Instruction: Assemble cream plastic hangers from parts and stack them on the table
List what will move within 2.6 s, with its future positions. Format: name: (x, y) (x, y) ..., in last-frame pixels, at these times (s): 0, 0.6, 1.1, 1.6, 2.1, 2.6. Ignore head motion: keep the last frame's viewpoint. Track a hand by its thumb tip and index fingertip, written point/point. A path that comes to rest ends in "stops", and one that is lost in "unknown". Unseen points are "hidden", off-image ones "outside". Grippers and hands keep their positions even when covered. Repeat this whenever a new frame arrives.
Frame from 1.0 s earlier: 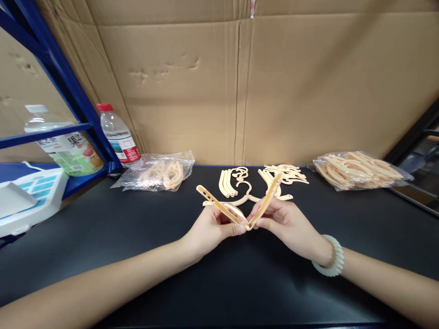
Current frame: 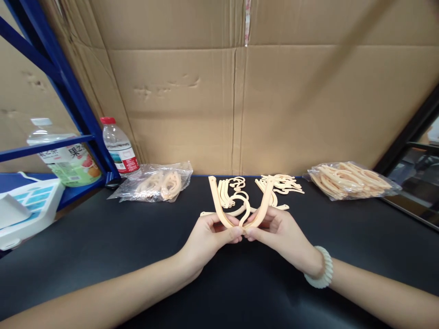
cream hanger hook with attached arm: (226, 218) (228, 197) (233, 219) stops
curved cream hanger arm: (263, 207) (273, 199) (271, 216) stops
left hand: (247, 229)/(242, 227) (212, 194)/(208, 190) (213, 216)/(207, 216) (211, 217)/(208, 219) (215, 215)/(219, 216) (216, 215)/(220, 215)
right hand: (246, 232)/(249, 225) (282, 203)/(287, 199) (281, 217)/(286, 213) (282, 217)/(284, 215) (283, 217)/(278, 210) (284, 217)/(281, 215)

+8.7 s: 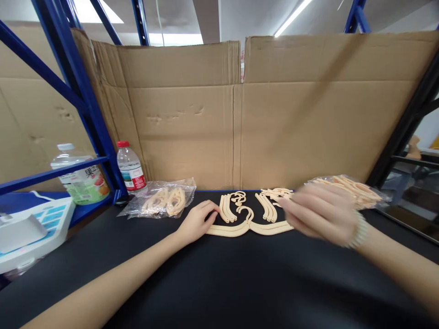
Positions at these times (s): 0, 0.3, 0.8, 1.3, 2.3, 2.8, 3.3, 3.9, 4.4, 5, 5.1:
cream hanger hook: (239, 196) (239, 196) (239, 197) (246, 178) (247, 232) (246, 238) (249, 222) (250, 222) (261, 227) (253, 223) (253, 223)
curved cream hanger arm: (222, 209) (222, 209) (223, 210) (219, 210) (208, 210) (205, 203) (228, 233) (225, 227) (224, 232) (225, 240) (224, 242)
left hand: (215, 212)/(221, 215) (215, 211)/(223, 212) (213, 212)/(224, 211) (208, 213)/(222, 213) (210, 212)/(210, 208) (200, 206)/(210, 197) (239, 232)/(230, 229) (239, 232)/(227, 227) (242, 241)/(230, 235) (244, 246)/(236, 244) (245, 247)/(237, 246)
right hand: (283, 208)/(279, 204) (250, 193)/(248, 196) (240, 198)/(241, 196) (250, 177)/(249, 179) (256, 226)/(250, 225) (255, 236)/(247, 229) (255, 231)/(249, 212) (256, 226)/(255, 233) (252, 239)/(254, 237) (250, 239)/(251, 244) (250, 240)/(251, 244)

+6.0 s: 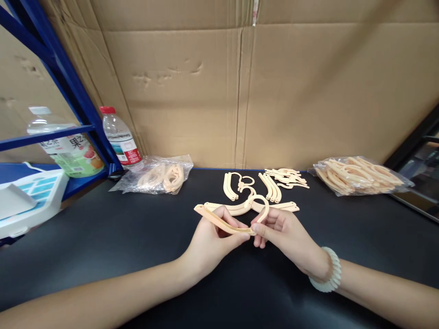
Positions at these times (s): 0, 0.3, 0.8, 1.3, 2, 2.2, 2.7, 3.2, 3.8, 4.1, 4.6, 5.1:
cream hanger hook: (260, 207) (263, 207) (254, 205) (248, 199) (249, 199) (249, 199) (247, 199) (244, 207) (234, 208) (236, 213) (242, 217) (241, 216)
curved cream hanger arm: (222, 224) (224, 212) (224, 211) (222, 207) (222, 206) (221, 207) (219, 206) (220, 208) (221, 207) (224, 209) (227, 215) (226, 214)
curved cream hanger arm: (268, 186) (268, 186) (268, 186) (268, 185) (265, 182) (268, 181) (272, 184) (274, 199) (269, 205) (260, 208) (256, 216) (253, 218)
left hand: (251, 233)/(236, 233) (250, 224)/(235, 217) (252, 228)/(240, 222) (248, 222)/(239, 220) (248, 222)/(238, 217) (247, 223)/(238, 217) (247, 222)/(233, 209) (248, 227)/(234, 212) (249, 231)/(234, 219) (249, 237)/(237, 221) (248, 244)/(238, 229) (243, 247)/(239, 227)
right hand: (249, 224)/(255, 229) (250, 221)/(254, 227) (252, 220)/(254, 219) (268, 197)/(264, 197) (278, 182)/(272, 183) (271, 191)/(270, 182) (263, 205)/(262, 200) (255, 220)/(253, 213) (252, 227)/(250, 219) (252, 230)/(250, 224) (249, 236)/(251, 235) (248, 238)/(247, 234)

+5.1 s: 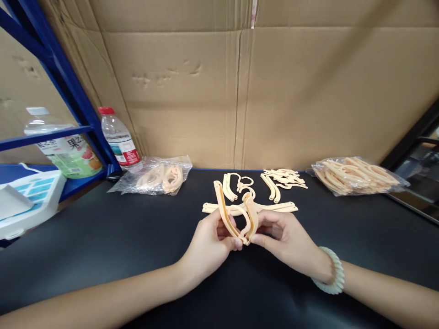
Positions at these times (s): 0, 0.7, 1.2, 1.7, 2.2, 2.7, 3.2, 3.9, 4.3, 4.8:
cream hanger hook: (239, 217) (237, 211) (229, 178) (248, 193) (249, 197) (247, 198) stops
curved cream hanger arm: (225, 215) (222, 213) (206, 191) (225, 214) (228, 214) stops
curved cream hanger arm: (252, 218) (256, 208) (263, 206) (273, 215) (272, 218) (267, 221) (265, 217) stops
left hand: (242, 247)/(237, 228) (248, 239)/(237, 219) (218, 194)/(214, 193) (216, 214)/(212, 209) (216, 207)/(218, 208) (229, 218)/(241, 206) (228, 214)/(238, 208) (226, 216)/(238, 214) stops
right hand: (246, 238)/(246, 234) (245, 231)/(252, 230) (273, 206)/(275, 207) (291, 210)/(292, 211) (293, 211)/(290, 209) (269, 223)/(266, 212) (266, 215)/(263, 212) (267, 216)/(266, 211) (266, 215)/(261, 211) (265, 214)/(261, 207)

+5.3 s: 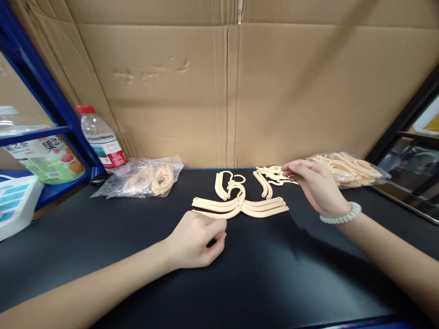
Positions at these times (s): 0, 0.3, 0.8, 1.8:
left hand: (220, 233)/(214, 242) (223, 238)/(216, 247) (225, 239)/(217, 248) (207, 189)/(212, 189)
right hand: (289, 164)/(284, 170) (291, 165)/(290, 167) (289, 167)/(290, 168) (280, 167)/(275, 172)

